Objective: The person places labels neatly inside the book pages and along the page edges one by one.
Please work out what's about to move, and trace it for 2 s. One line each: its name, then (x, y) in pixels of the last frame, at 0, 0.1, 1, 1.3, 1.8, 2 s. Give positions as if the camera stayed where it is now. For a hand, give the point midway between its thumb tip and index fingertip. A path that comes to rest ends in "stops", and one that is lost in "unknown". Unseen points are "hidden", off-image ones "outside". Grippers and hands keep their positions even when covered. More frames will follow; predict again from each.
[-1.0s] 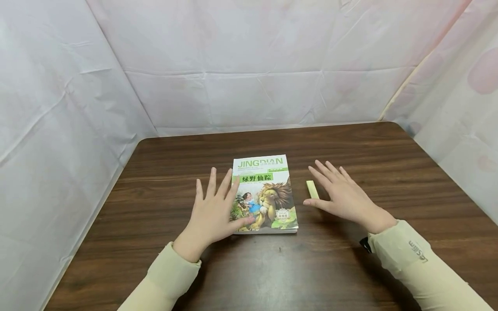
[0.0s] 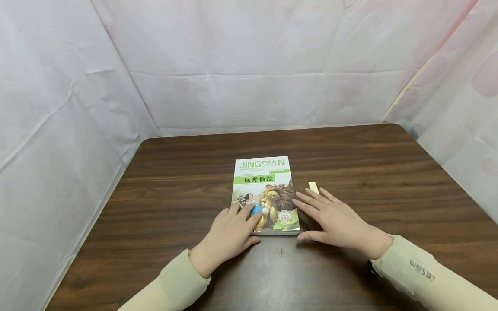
right hand: (296, 220) (295, 222) (296, 221) (298, 219) (303, 214) (303, 214)

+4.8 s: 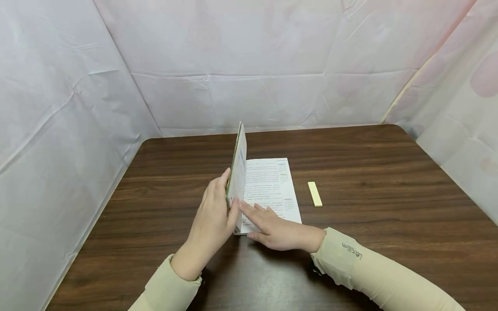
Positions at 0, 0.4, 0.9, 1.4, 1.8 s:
green and white storybook: (256, 192) (251, 191) (245, 191) (242, 192) (242, 194)
left hand: (232, 185) (217, 188) (206, 195) (223, 199) (232, 197)
right hand: (242, 220) (238, 228) (236, 235) unknown

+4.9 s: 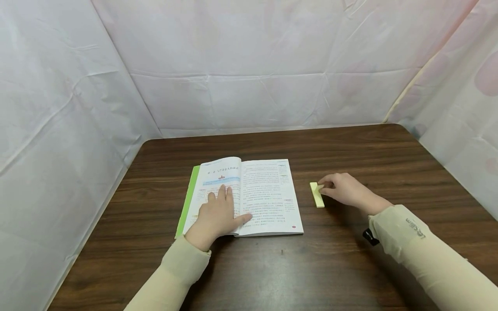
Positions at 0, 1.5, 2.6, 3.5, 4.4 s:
yellow sticky label: (318, 189) (318, 179) (322, 177) (323, 179) (317, 186)

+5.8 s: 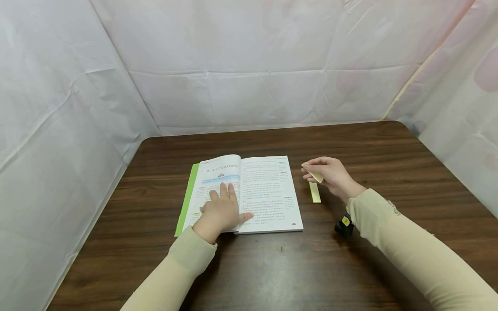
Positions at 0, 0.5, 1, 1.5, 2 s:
yellow sticky label: (314, 175) (308, 175) (298, 181) (295, 183) (294, 183)
right hand: (304, 167) (298, 170) (293, 180) (291, 182) (290, 184)

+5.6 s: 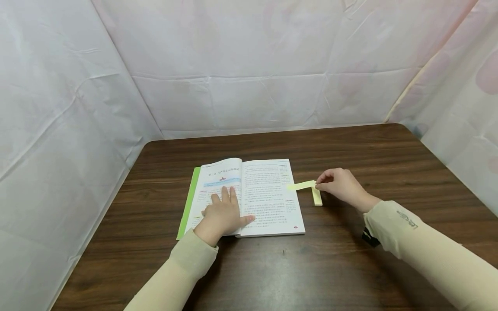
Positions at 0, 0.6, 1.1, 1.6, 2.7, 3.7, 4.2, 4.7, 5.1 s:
right hand: (317, 188) (318, 204) (321, 205) (325, 193) (320, 193) (318, 195) (319, 194) stops

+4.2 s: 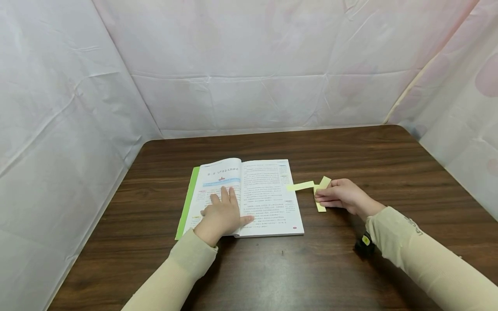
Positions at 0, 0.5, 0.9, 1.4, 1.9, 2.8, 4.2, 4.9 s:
yellow sticky label: (324, 184) (325, 183) (327, 183) (326, 183) (326, 183) (325, 182) (317, 194) (318, 192)
right hand: (319, 194) (320, 192) (318, 191) (319, 191) (321, 192) (320, 191) (312, 186) (307, 186)

